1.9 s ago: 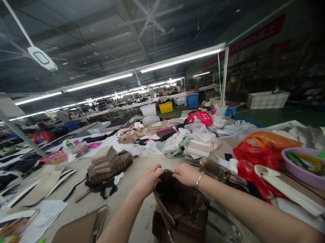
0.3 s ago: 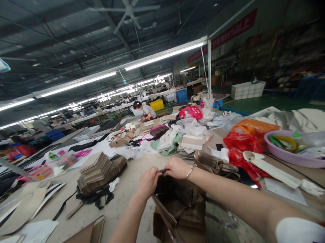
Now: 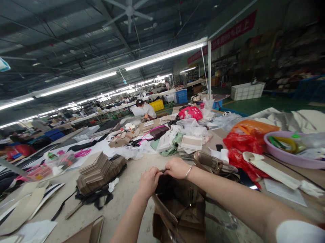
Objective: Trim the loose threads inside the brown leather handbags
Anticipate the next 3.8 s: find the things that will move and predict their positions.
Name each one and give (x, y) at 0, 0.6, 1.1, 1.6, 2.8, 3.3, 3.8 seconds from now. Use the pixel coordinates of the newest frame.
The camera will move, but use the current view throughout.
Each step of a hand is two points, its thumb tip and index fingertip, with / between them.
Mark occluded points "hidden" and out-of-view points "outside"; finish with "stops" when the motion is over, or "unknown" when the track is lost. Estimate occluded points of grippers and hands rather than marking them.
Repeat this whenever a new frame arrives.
left hand: (160, 173)/(160, 175) (158, 180)/(157, 169) (152, 180)/(153, 173) (154, 179)/(156, 177) (155, 175)/(156, 175) (154, 178)/(153, 172) (152, 181)/(153, 178)
right hand: (165, 173)/(169, 172) (165, 171)/(169, 170) (163, 180)/(167, 173) (163, 173)/(167, 173) (162, 176)/(168, 174) (158, 174)/(160, 174) (158, 174)/(161, 173)

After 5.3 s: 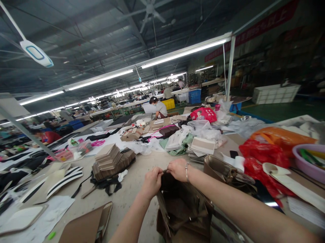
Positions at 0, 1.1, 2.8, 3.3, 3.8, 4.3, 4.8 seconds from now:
brown leather handbag: (183, 207) (184, 207) (184, 206) (178, 211) (175, 209) (180, 212) (177, 211)
grey-green cloth: hidden hidden hidden (262, 239) (262, 239) (249, 207) (169, 174)
left hand: (160, 174)/(162, 175) (164, 173)/(167, 174) (163, 172)/(165, 175) (160, 173)/(164, 169) (161, 171)/(162, 166) (164, 172)/(165, 176) (163, 171)/(164, 174)
right hand: (167, 171)/(170, 172) (167, 171)/(170, 172) (168, 163)/(168, 166) (214, 175)/(211, 175) (275, 231)/(273, 210) (253, 198)/(249, 193) (168, 165)/(169, 160)

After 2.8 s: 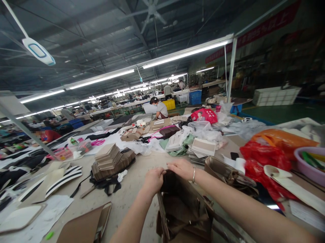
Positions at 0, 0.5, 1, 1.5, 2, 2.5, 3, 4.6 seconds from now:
brown leather handbag: (184, 207) (179, 213) (176, 211) (180, 213) (177, 213) (174, 218) (175, 217) (176, 212)
grey-green cloth: hidden (264, 242) (264, 242) (250, 210) (171, 175) (173, 184) (168, 185) (178, 177)
left hand: (163, 172)/(165, 175) (160, 173)/(165, 170) (162, 172)/(162, 166) (164, 172)/(166, 176) stops
right hand: (169, 164)/(169, 166) (215, 177)/(212, 176) (277, 235)/(275, 213) (255, 201)/(250, 195) (169, 166)/(170, 161) (168, 174)/(170, 175) (167, 171)/(174, 177) (178, 161)/(179, 165)

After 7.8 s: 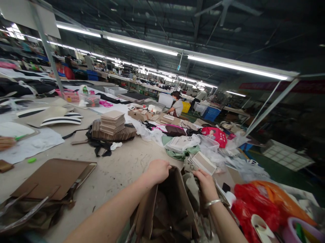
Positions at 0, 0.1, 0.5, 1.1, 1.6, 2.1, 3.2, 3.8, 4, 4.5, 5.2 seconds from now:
brown leather handbag: (169, 209) (169, 209) (168, 209) (170, 206) (170, 206) (169, 205) (175, 208) (177, 206) (181, 207) (183, 208) (179, 206)
grey-green cloth: hidden (190, 181) (180, 181) (198, 187) (184, 180) (183, 175) hidden hidden outside stops
left hand: (170, 166)/(167, 169) (170, 166)/(167, 169) (170, 167)/(167, 169) (170, 165)/(166, 167) (170, 166)/(167, 168) (170, 163)/(167, 166) (175, 171)/(178, 168) (183, 169)/(184, 171) (183, 167)/(183, 170) (184, 163)/(183, 166) (183, 167)/(183, 168)

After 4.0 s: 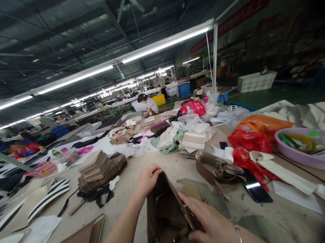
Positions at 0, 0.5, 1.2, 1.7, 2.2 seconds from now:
left hand: (160, 170)/(162, 172) (156, 167)/(159, 168) (158, 171)/(160, 171) (153, 167)/(155, 170) (138, 192)/(140, 190)
right hand: (196, 238)/(179, 193) (195, 229)/(182, 193) (192, 233)/(180, 195) (190, 228)/(180, 195) (189, 231)/(180, 198)

